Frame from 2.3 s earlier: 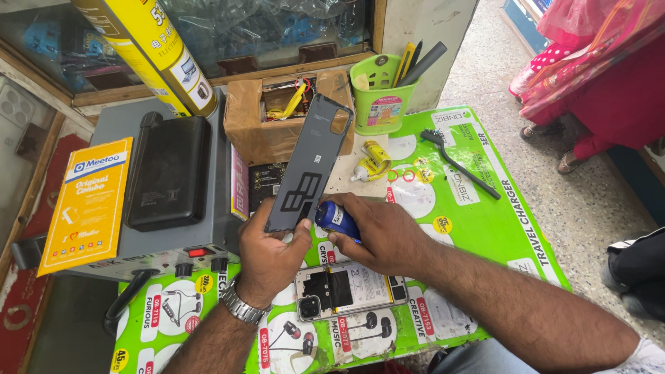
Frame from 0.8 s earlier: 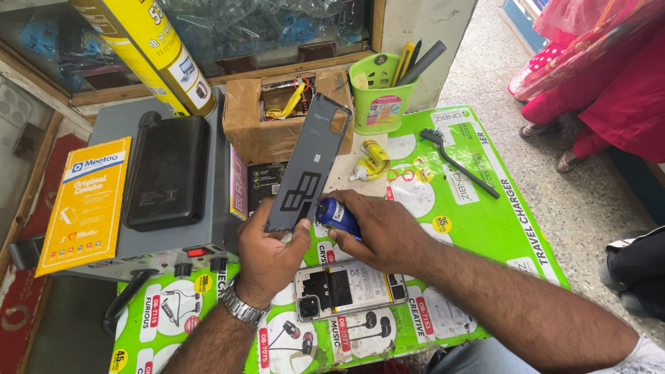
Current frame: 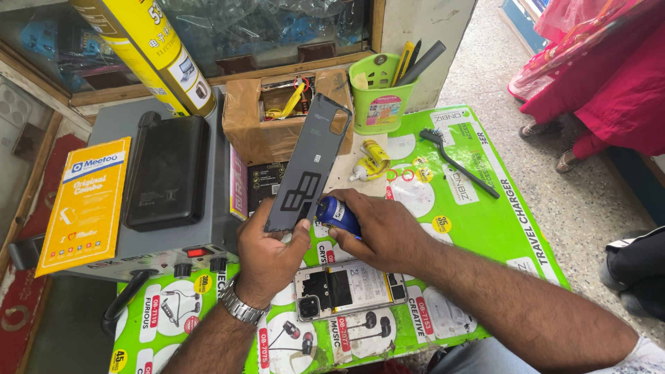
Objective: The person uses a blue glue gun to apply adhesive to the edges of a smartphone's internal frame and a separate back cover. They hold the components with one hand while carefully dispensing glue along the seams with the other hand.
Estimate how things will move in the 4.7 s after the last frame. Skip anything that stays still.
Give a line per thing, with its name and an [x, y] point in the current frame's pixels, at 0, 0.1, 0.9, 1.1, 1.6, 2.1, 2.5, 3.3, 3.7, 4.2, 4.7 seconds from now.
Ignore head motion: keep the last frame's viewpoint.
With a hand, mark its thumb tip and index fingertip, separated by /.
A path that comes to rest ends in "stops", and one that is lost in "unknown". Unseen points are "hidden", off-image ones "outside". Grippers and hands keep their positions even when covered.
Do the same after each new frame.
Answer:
blue glue gun: [341, 216] [341, 216] [342, 215] [342, 216] [341, 214] [341, 214] [342, 214] [343, 213] [343, 212] [344, 211] [350, 204]
right hand: [333, 234]/[334, 198] [333, 234]/[333, 198] [333, 233]/[334, 197] [333, 233]/[334, 197] [333, 233]/[334, 197] [334, 232]/[335, 195] [334, 232]/[335, 196] [335, 231]/[335, 194] [335, 231]/[336, 194] [337, 228]/[339, 192] [341, 219]/[341, 182]

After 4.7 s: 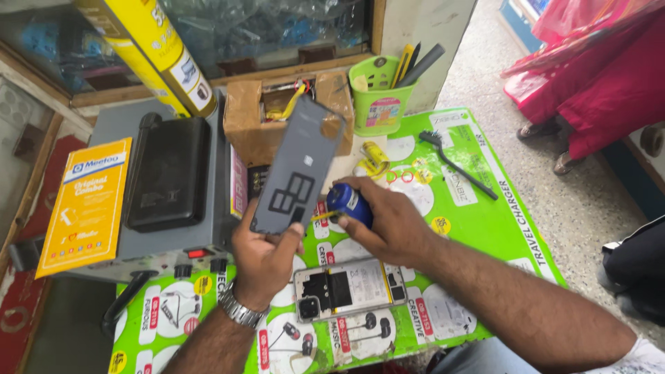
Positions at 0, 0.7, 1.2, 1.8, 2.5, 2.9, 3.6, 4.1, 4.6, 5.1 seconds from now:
gray smartphone back cover: [298, 168] [313, 183] [304, 178] [305, 178] [312, 182] stops
blue glue gun: [351, 207] [386, 190] [370, 200] [341, 230] [340, 227] stops
left hand: [298, 223]/[293, 206] [293, 236]/[301, 213] [301, 218]/[298, 199] [306, 218]/[299, 205] [308, 221]/[304, 212] stops
right hand: [342, 222]/[343, 185] [377, 201]/[378, 154] [359, 213]/[369, 165] [335, 249]/[330, 208] [334, 245]/[332, 205] [334, 246]/[332, 207] [336, 245]/[335, 205] stops

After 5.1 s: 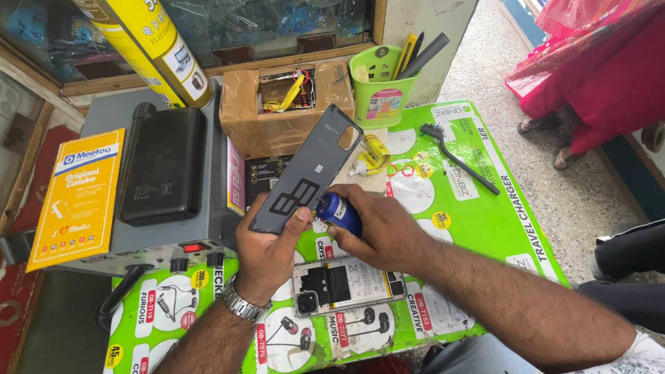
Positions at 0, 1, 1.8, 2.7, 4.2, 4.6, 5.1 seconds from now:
blue glue gun: [341, 214] [343, 209] [342, 210] [344, 210] [346, 206] [348, 203] [350, 201]
right hand: [333, 233]/[334, 192] [335, 228]/[337, 188] [334, 228]/[336, 187] [337, 229]/[335, 188] [336, 225]/[339, 181] [338, 220]/[342, 180] [339, 218]/[346, 176]

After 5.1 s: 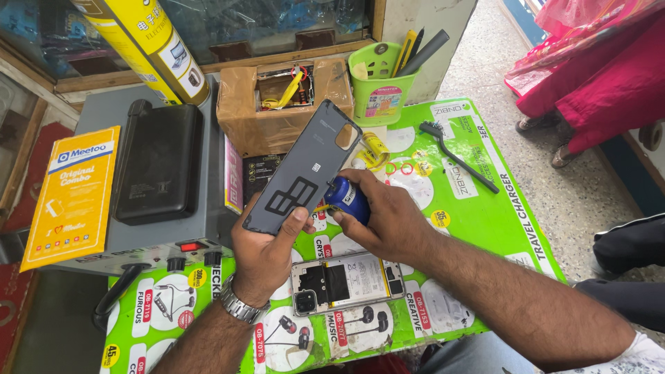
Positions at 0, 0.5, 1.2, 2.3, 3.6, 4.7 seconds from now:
blue glue gun: [349, 201] [349, 199] [351, 195] [353, 193] [355, 190] [356, 188]
right hand: [338, 217]/[345, 176] [339, 216]/[345, 174] [341, 212]/[348, 169] [342, 210]/[350, 167] [344, 207]/[353, 165] [344, 203]/[352, 163]

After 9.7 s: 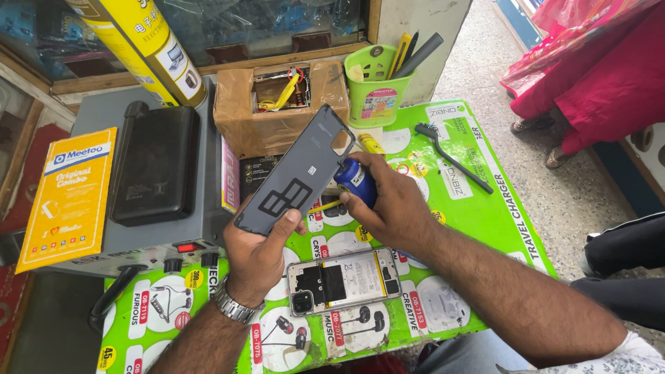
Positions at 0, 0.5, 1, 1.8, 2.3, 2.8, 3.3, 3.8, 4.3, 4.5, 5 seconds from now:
blue glue gun: [357, 182] [358, 180] [360, 178] [361, 177] [362, 175] [364, 174] stops
right hand: [345, 198]/[354, 157] [346, 195]/[356, 155] [347, 194]/[356, 153] [349, 192]/[358, 152] [350, 191]/[359, 150] [350, 190]/[360, 149] [353, 188]/[360, 150] stops

